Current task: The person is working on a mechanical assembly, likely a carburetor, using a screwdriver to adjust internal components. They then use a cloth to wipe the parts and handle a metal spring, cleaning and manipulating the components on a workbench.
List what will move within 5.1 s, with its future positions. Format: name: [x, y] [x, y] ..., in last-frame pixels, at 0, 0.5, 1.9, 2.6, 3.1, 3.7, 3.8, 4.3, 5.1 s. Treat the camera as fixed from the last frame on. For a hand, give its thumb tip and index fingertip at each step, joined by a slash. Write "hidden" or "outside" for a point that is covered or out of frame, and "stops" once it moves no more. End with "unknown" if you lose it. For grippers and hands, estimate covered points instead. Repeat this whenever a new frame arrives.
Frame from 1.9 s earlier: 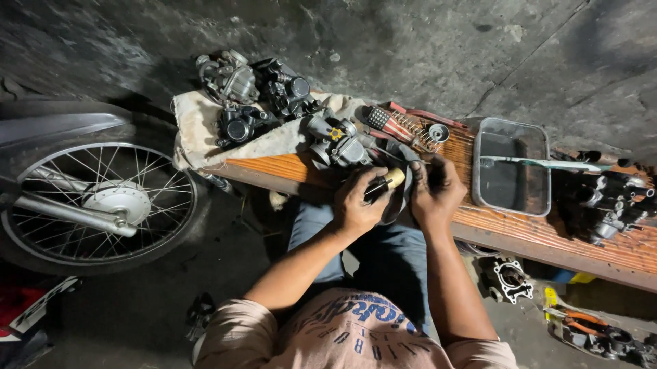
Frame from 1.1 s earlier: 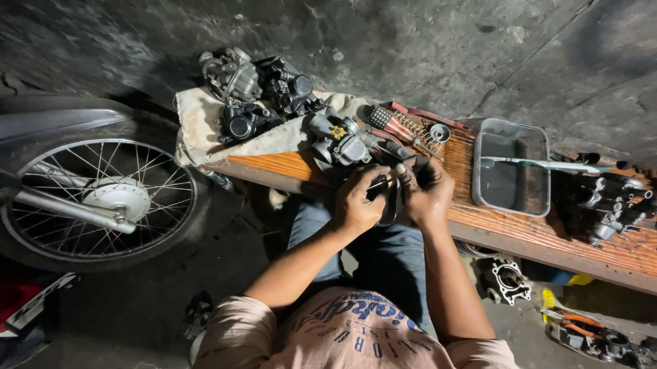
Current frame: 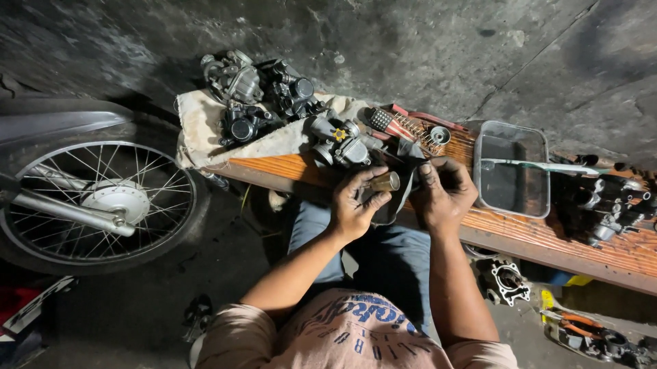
brass throttle slide with needle: [386, 182] [384, 175] [375, 179] [418, 160] [424, 162] [440, 156] [444, 155] [453, 159] [443, 159]
silver carburetor body with yellow star: [341, 142] [341, 142] [341, 142] [336, 141] [342, 140] [371, 164] [375, 171] [374, 178] [367, 165]
dark gray cloth: [403, 182] [401, 177] [391, 173] [384, 180] stops
left hand: [393, 194]/[386, 171] [390, 183]/[384, 164] [378, 188]/[368, 169] [333, 151]/[296, 129] [345, 146]/[308, 124] [374, 181]/[371, 143] [382, 186]/[381, 150] [377, 192]/[374, 183] [367, 179]/[365, 166]
right hand: [424, 164]/[432, 164] [396, 183]/[396, 182] [391, 188]/[400, 162] [424, 163]/[425, 147] [432, 166]/[433, 151] [446, 164]/[449, 148] [452, 162]/[455, 145] [463, 168]/[463, 147] [454, 170]/[460, 146]

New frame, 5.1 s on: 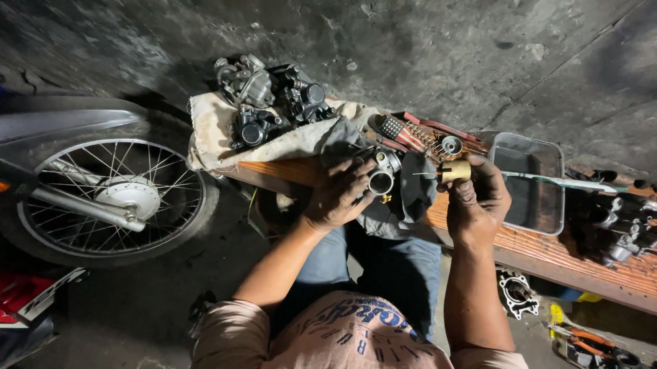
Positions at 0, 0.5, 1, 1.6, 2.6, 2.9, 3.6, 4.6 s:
brass throttle slide with needle: [455, 171] [449, 173] [445, 173] [441, 174] [397, 158] [394, 154] [389, 152] hidden
left hand: [376, 188]/[374, 177] [379, 185]/[370, 169] [378, 185]/[371, 168] [376, 184]/[372, 171] [380, 175]/[373, 152] [382, 176]/[374, 155] [381, 173]/[376, 155] [381, 173]/[375, 149]
right hand: [465, 183]/[473, 158] [451, 180]/[467, 161] [446, 183]/[461, 162] [446, 183]/[461, 165] [398, 168]/[395, 158] [394, 168]/[393, 158] [379, 161]/[396, 140] [376, 162]/[384, 161]

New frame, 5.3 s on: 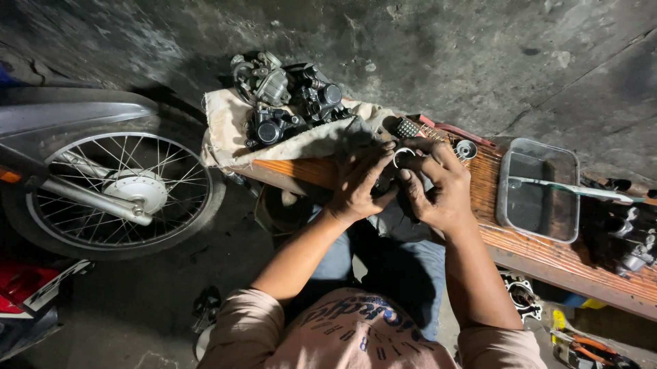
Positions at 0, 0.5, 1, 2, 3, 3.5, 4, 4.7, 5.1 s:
silver carburetor body with yellow star: [394, 169] [401, 162] [398, 159] [391, 159] [396, 154] stops
dark gray cloth: [398, 212] [398, 212] [398, 212] [398, 212] [398, 212] [398, 212] [398, 212] [398, 212] [419, 203]
metal coil spring: [434, 134] [434, 134] [434, 134] [434, 134] [449, 148] [466, 128] [476, 157] [434, 171] [408, 173]
left hand: [398, 178]/[396, 153] [405, 171]/[403, 143] [401, 172]/[397, 140] [401, 174]/[386, 146] [403, 169]/[394, 140] [404, 178]/[397, 140] [421, 184]/[401, 142] [406, 173]/[404, 153] [396, 196]/[381, 175]
right hand: [401, 169]/[402, 168] [410, 159]/[413, 154] [420, 145]/[422, 137] [502, 122]/[503, 113] [458, 175]/[472, 160] [481, 157]/[496, 150] [498, 170]/[505, 159] [480, 178]/[474, 171] [416, 223]/[417, 204]

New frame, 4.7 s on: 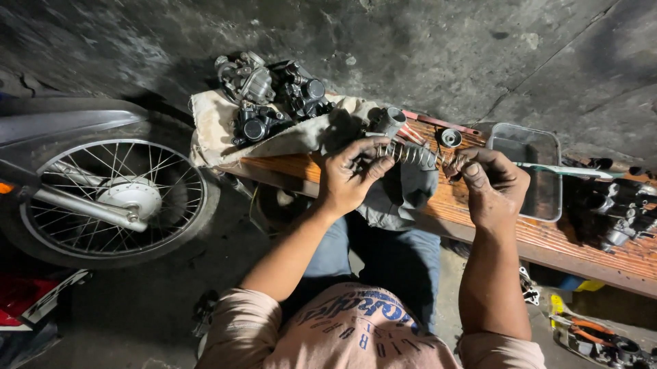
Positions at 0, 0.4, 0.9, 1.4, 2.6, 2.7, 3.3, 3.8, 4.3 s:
dark gray cloth: [398, 187] [401, 185] [405, 182] [409, 178] [414, 178] stops
metal coil spring: [416, 156] [392, 160] [403, 191] [405, 186] [411, 185] [414, 184] [416, 179] [418, 176] [419, 174]
left hand: [389, 159]/[386, 140] [381, 183]/[366, 163] [392, 209]/[385, 196] [399, 204]/[394, 185] [415, 198]/[410, 185] [409, 193]/[411, 192] [411, 193]/[410, 194] [406, 188]/[404, 186] [405, 188]/[403, 182]
right hand: [461, 160]/[456, 154] [405, 210]/[404, 191] [440, 176]/[444, 176] [430, 170]/[440, 166] [420, 169]/[435, 151] [422, 170]/[433, 156] [426, 167]/[436, 149] [431, 168]/[442, 152] [430, 165]/[443, 145]

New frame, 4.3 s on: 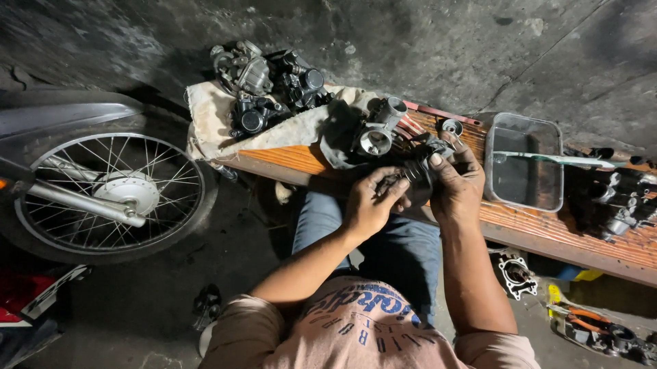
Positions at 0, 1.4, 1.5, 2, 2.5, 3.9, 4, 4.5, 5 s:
metal coil spring: [420, 166] [425, 161] [425, 162] [425, 161] [423, 160] [435, 152] [438, 150] [431, 153] [433, 154]
left hand: [406, 180]/[404, 175] [403, 165]/[415, 192] [405, 166]/[413, 185] [403, 164]/[420, 192] [403, 167]/[418, 192] [411, 164]/[414, 181] [423, 176]/[414, 173] [403, 162]/[421, 183] [413, 163]/[424, 185]

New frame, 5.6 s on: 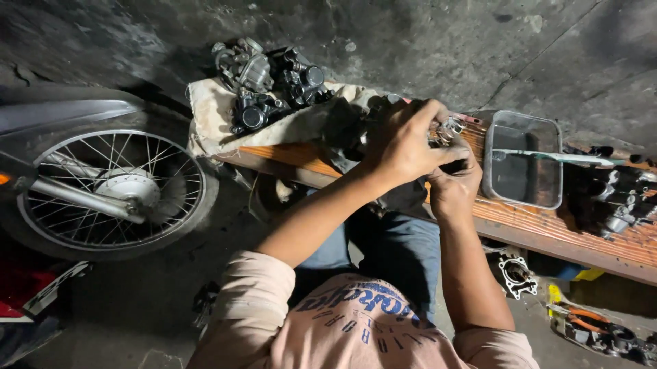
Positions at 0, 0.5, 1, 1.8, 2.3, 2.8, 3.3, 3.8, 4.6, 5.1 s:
dark gray cloth: [403, 192] [402, 183] stops
metal coil spring: [445, 133] [450, 126] [448, 119] [451, 123] [457, 122] [449, 119] [451, 116] [454, 116] [448, 104] [452, 103]
left hand: [462, 150]/[442, 120] [461, 124]/[471, 102] [465, 121]/[478, 101] [469, 142]/[462, 118] [477, 145]/[471, 99] [473, 135]/[465, 87] [471, 141]/[461, 84] [471, 138]/[460, 85] [462, 127]/[465, 81] [462, 124]/[460, 82]
right hand: [419, 157]/[442, 133] [426, 153]/[449, 132] [421, 159]/[436, 152] [416, 156]/[431, 155] [418, 156]/[433, 155] [418, 157]/[431, 154] [422, 158]/[432, 152] [420, 156]/[430, 152] [415, 154]/[429, 148] [421, 155]/[438, 150]

